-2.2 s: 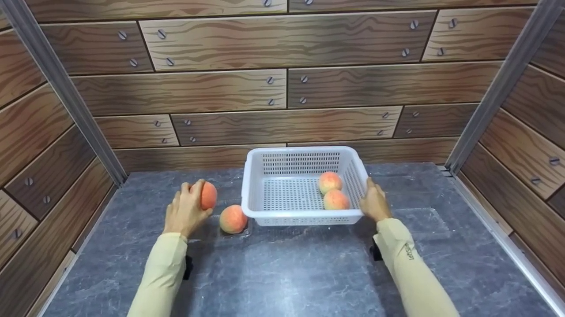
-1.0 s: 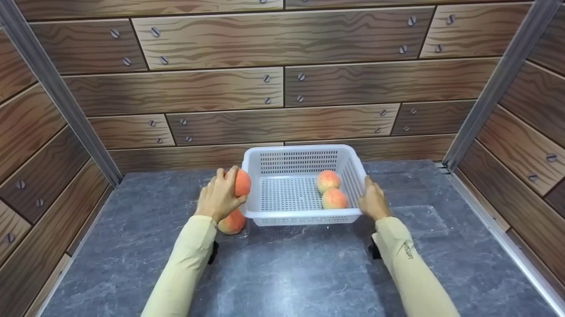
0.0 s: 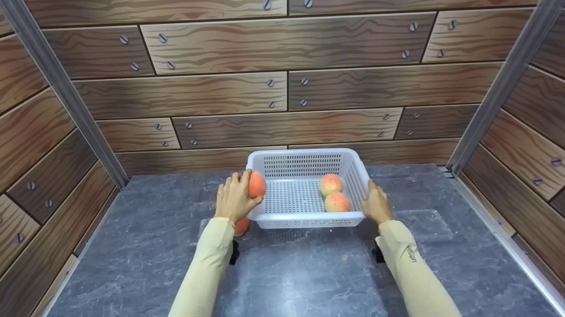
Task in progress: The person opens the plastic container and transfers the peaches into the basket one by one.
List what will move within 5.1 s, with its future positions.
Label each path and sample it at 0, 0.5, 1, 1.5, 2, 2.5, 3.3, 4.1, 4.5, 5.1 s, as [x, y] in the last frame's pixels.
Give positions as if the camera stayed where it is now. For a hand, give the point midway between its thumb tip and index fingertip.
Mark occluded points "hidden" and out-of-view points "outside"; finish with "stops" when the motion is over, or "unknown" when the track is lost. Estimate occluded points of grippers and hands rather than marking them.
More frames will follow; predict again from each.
orange-red peach: [255, 185] [263, 187] [264, 189] [266, 192] [267, 193] [267, 195] [268, 198] [269, 199] [272, 206] [272, 207]
left hand: [266, 188] [273, 190] [275, 192] [276, 194] [277, 196] [277, 197] [280, 200] [278, 201] [277, 202] [276, 205]

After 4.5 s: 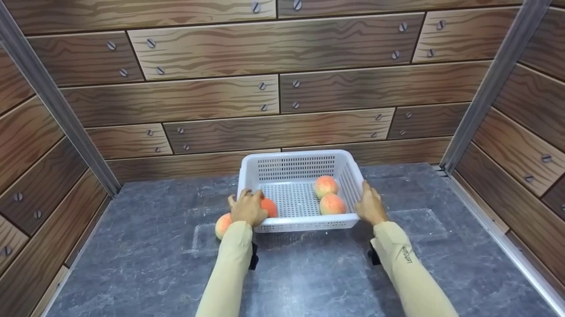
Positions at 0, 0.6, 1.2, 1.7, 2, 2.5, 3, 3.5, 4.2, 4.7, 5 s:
left hand: [272, 206] [271, 209] [270, 213] [270, 214] [270, 214] [271, 210] [273, 212] [269, 207] [261, 207] [257, 209] [254, 208]

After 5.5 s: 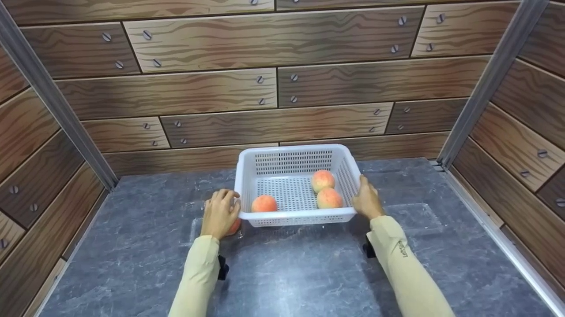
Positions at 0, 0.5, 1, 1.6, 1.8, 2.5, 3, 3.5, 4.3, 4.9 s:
orange-red peach: [233, 227] [233, 227] [233, 227] [228, 221] [229, 220] [215, 219] [203, 217] [202, 216] [205, 208] [212, 200]
left hand: [248, 202] [247, 204] [240, 209] [240, 218] [244, 220] [232, 219] [220, 218] [218, 218] [219, 208] [226, 201]

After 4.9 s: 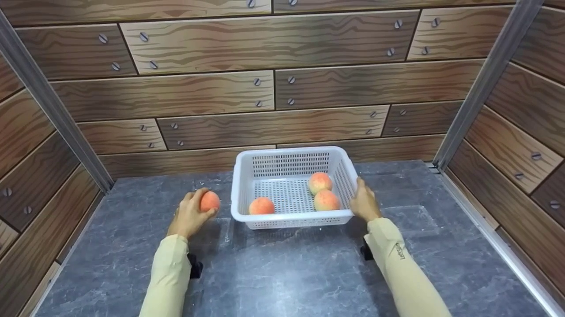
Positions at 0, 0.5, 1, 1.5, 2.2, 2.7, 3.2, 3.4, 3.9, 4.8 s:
orange-red peach: [208, 203] [215, 198] [226, 192] [231, 191] [240, 191] [249, 191] [253, 192] [256, 192] [263, 195] [267, 198]
left hand: [223, 203] [229, 198] [239, 193] [245, 192] [255, 192] [263, 192] [267, 193] [270, 194] [277, 196] [282, 200]

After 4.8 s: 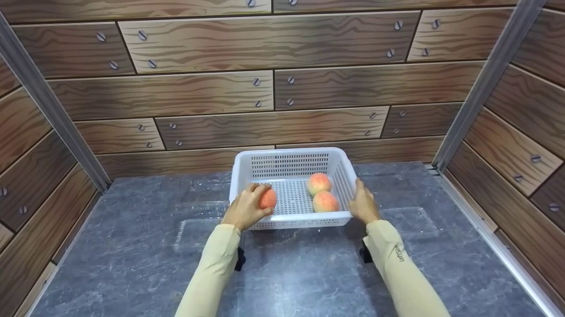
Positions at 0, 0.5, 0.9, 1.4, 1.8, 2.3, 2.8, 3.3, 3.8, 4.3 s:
orange-red peach: [266, 199] [269, 197] [273, 196] [279, 196] [284, 197] [289, 199] [289, 201] [289, 205] stops
left hand: [281, 201] [284, 199] [286, 198] [292, 200] [297, 201] [303, 203] [303, 203] [298, 204] [294, 207] unknown

